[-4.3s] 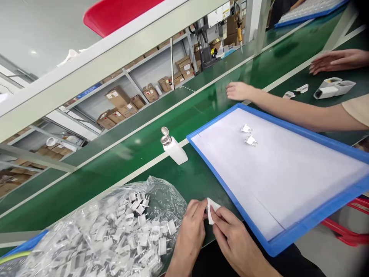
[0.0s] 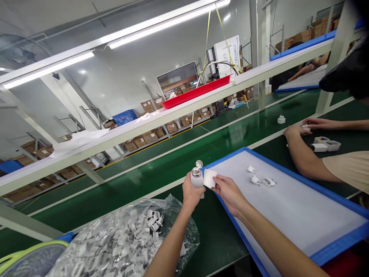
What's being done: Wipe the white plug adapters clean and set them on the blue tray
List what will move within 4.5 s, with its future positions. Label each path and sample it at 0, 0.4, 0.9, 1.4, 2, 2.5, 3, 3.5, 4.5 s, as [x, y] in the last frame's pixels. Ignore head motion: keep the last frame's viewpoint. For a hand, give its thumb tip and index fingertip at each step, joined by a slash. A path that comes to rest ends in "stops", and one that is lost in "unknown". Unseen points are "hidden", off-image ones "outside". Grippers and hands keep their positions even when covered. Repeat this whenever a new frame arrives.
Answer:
white wiping cloth: [210, 178] [209, 176] [209, 174] [208, 175] [215, 180] [213, 181] [212, 179] [211, 177] [221, 228]
left hand: [205, 188]/[199, 174] [199, 192]/[191, 170] [196, 197]/[200, 174] [204, 191]/[187, 172] [198, 189]/[199, 170] [192, 185]/[199, 167] [192, 185]/[199, 168] [198, 188]/[197, 170] [162, 227]/[166, 221]

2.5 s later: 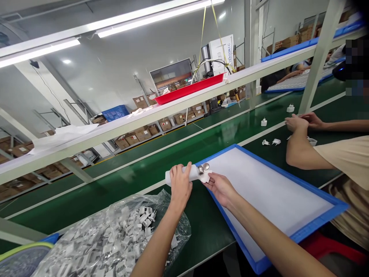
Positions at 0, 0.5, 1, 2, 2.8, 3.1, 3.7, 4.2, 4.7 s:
white wiping cloth: [205, 176] [204, 174] [203, 172] [211, 220] [213, 218] [202, 221] [200, 221] [211, 230] [203, 232]
left hand: [185, 181]/[191, 163] [184, 181]/[191, 163] [190, 183]/[189, 166] [154, 222]/[158, 216] [198, 237]/[192, 218] [198, 237]/[198, 219] [196, 233]/[204, 226] [192, 231]/[202, 224] [195, 229]/[201, 221]

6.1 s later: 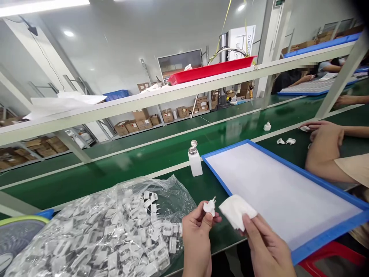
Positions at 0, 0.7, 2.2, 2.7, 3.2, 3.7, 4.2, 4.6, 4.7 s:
white wiping cloth: [236, 211] [232, 209] hidden hidden [236, 204] [215, 205] [207, 224] [202, 213] [201, 211]
white plug adapter: [209, 207] [221, 212] [221, 171] stops
white plug adapter: hidden hidden hidden hidden [198, 211] [205, 216] hidden hidden hidden
left hand: [213, 209]/[213, 205] [238, 216]/[234, 217] [165, 207]/[161, 201] unknown
right hand: [242, 219]/[234, 218] [239, 230]/[229, 208] unknown

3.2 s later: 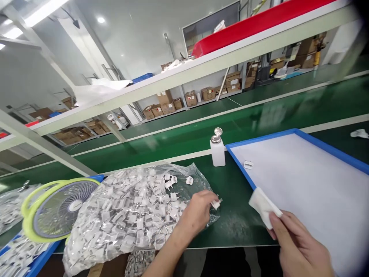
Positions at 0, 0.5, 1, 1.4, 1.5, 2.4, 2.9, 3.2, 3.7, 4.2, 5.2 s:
white wiping cloth: [265, 206] [236, 201] [225, 217] [220, 204] [219, 202] [252, 215] [246, 215] [238, 212] [260, 206] [271, 221] outside
white plug adapter: [216, 202] [221, 209] hidden hidden hidden [226, 204] [227, 208] [233, 209] [242, 210] [263, 194] [294, 171]
left hand: [207, 204]/[222, 203] [218, 216]/[227, 200] [214, 207]/[224, 203] [210, 205]/[222, 207] [210, 207]/[223, 207] [228, 206]/[229, 206] [237, 212]/[230, 215] [248, 228]/[234, 221] [257, 214]/[249, 218] [285, 231]/[270, 217] [310, 183]/[297, 163]
right hand: [265, 219]/[265, 220] [243, 212]/[233, 207] [231, 230]/[218, 216] [226, 216]/[214, 205] [225, 210]/[216, 212] [261, 224]/[251, 220] [253, 236]/[243, 211] [255, 233]/[240, 211] [270, 228]/[256, 207] [291, 240]/[277, 219] outside

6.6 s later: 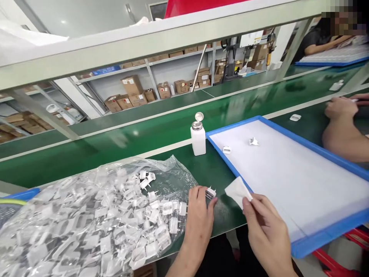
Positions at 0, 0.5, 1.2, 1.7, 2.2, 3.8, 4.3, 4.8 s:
white wiping cloth: [238, 192] [216, 203] [212, 194] [230, 203] [259, 227] hidden hidden [257, 194]
white plug adapter: [210, 193] hidden hidden [218, 206] [226, 207] [268, 150] [272, 147] [272, 147]
left hand: [211, 199]/[211, 189] [204, 200]/[214, 195] [204, 202]/[216, 204] [219, 213]/[222, 202] [232, 216]/[232, 212] [280, 165]/[268, 141] [161, 179]/[161, 175] [210, 192]/[209, 183]
right hand: [246, 202]/[241, 204] [222, 216]/[210, 205] [222, 208]/[208, 199] [235, 202]/[231, 216] [272, 240]/[256, 220] unknown

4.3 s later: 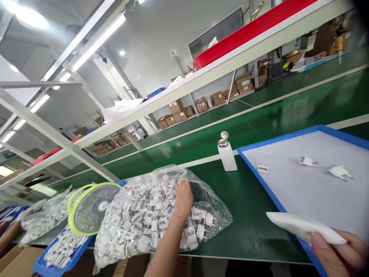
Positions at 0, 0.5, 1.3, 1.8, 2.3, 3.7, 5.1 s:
white wiping cloth: hidden [288, 221] [249, 222] [249, 226] [247, 211] hidden outside
white plug adapter: hidden [235, 200] [241, 217] [240, 217] [244, 221] [241, 219] [287, 206]
left hand: [193, 187]/[194, 183] [234, 207]/[234, 198] [236, 219]/[248, 212] [232, 218]/[246, 215] [231, 220]/[247, 217] [235, 214]/[246, 219] [295, 211]/[290, 201]

